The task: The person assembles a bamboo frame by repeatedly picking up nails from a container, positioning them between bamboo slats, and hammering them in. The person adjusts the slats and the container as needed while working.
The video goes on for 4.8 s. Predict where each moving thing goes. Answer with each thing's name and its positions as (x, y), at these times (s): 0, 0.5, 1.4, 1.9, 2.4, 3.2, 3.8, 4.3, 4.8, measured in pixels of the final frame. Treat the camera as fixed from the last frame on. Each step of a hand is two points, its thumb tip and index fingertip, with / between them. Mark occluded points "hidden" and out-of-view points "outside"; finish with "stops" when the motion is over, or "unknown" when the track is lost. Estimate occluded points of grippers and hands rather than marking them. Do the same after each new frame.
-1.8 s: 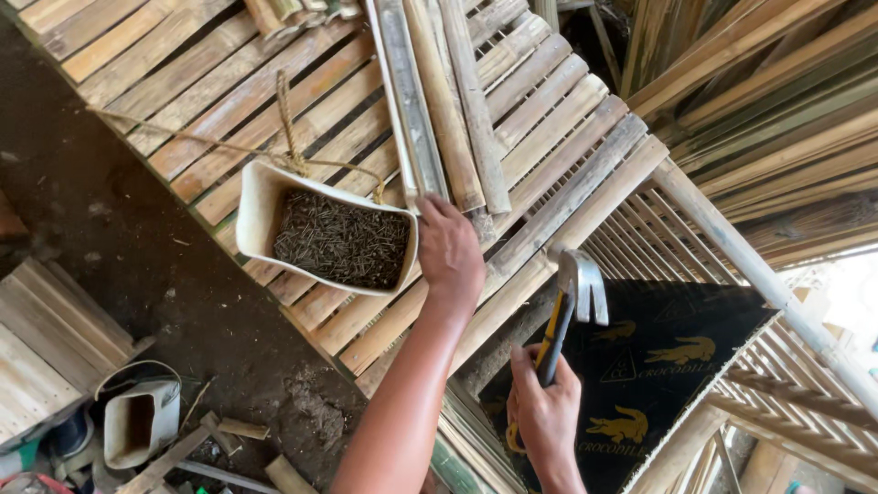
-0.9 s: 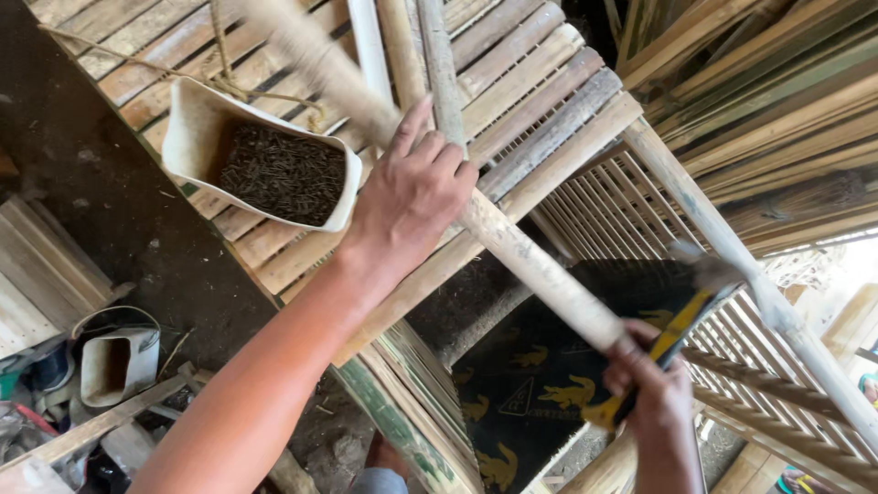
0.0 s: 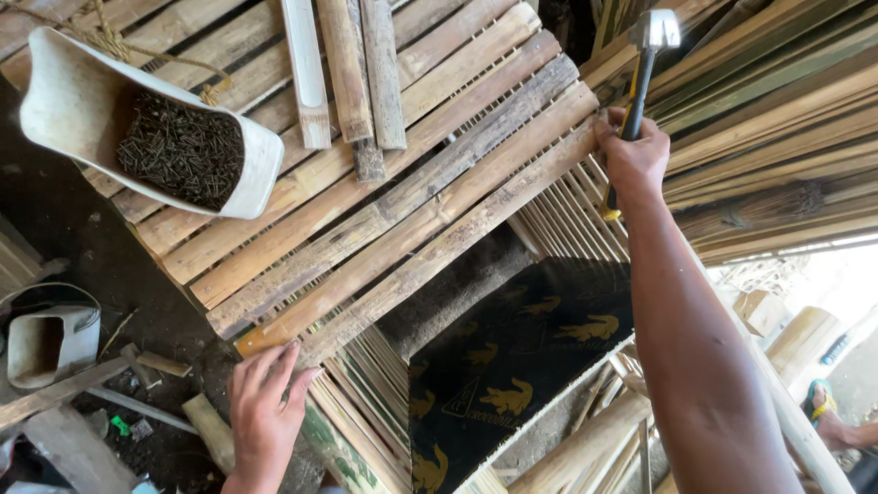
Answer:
claw hammer with black and yellow handle: (641, 93) (644, 99) (636, 99) (627, 105) (626, 112) (626, 186) (660, 190) (680, 171) (645, 182)
mottled pale bamboo slat: (442, 247) (436, 255) (428, 259) (431, 259) (409, 275) (454, 251) (447, 252) (429, 254) (429, 254)
left hand: (317, 375)/(297, 348) (246, 246)/(239, 233) (235, 168)/(219, 162) (208, 160)/(188, 139) (566, 127)/(579, 110) (580, 140)/(580, 135) (558, 147)/(576, 116) (559, 151)/(577, 113) (566, 142)/(577, 106)
right hand: (601, 123)/(608, 116) (604, 130)/(609, 128) (597, 126)/(610, 124) (592, 126)/(604, 126) (587, 132)/(601, 128) (610, 234)/(615, 247) (639, 216)/(628, 229) (651, 234)/(634, 251) (633, 218)/(635, 214)

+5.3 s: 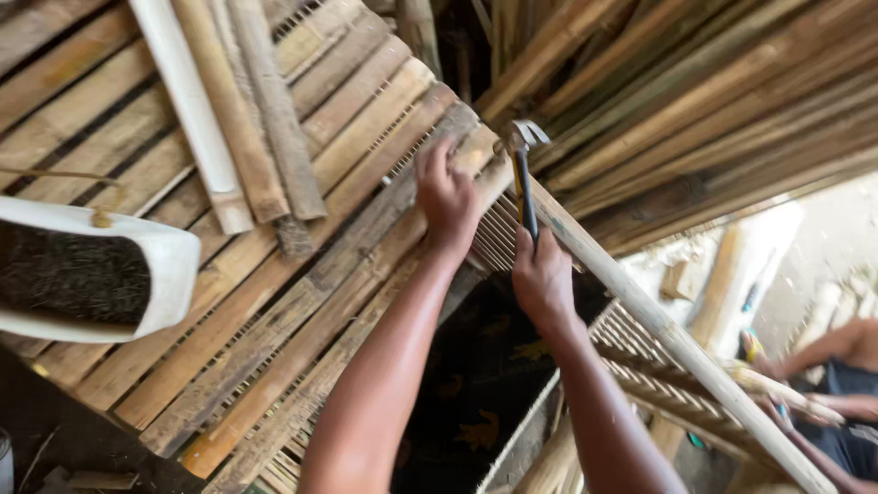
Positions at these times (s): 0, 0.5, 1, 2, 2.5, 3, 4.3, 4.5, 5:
claw hammer with black and yellow handle: (525, 195) (277, 300) (325, 301) (539, 217) (616, 216) (517, 221) (321, 468) outside (342, 477)
left hand: (453, 165)/(456, 128) (138, 241)/(149, 245) (111, 247)/(118, 252) (494, 168)/(496, 160) (478, 170)/(487, 148) (473, 161)/(478, 140) (152, 312)/(147, 306) (210, 437)/(216, 428) (255, 450)/(249, 444)
right hand: (522, 233)/(530, 250) (287, 356)/(306, 371) (336, 360)/(346, 379) (529, 248)/(532, 268) (584, 259)/(560, 261) (508, 265)/(506, 281) outside outside outside

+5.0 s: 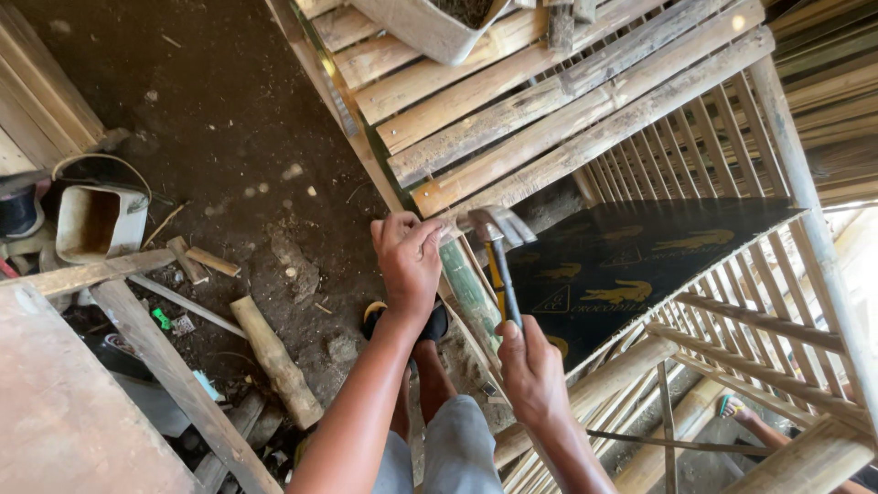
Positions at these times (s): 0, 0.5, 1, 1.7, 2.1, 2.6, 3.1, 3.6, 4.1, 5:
claw hammer with black and yellow handle: (503, 281) (492, 290) (568, 364) (536, 327) (484, 281) (580, 200) (632, 168) (664, 207) (831, 110) (793, 60)
smooth tan bamboo slat: outside outside outside outside outside outside outside (582, 54) (584, 144) (592, 182)
left hand: (438, 232)/(441, 221) (438, 239)/(432, 220) (446, 247)/(419, 227) (449, 250)/(425, 229) (444, 256)/(424, 234) outside (590, 30)/(565, 28) (580, 113)/(615, 37) (579, 147)/(609, 98) (465, 287)/(447, 256)
right hand: (513, 329)/(503, 340) (497, 331)/(505, 342) (541, 383)/(522, 379) (523, 343)/(511, 332) (495, 320)/(503, 335) (536, 225)/(540, 242) (594, 179)/(584, 185) (629, 213)/(625, 204) (785, 106)/(805, 102) (739, 83)/(757, 80)

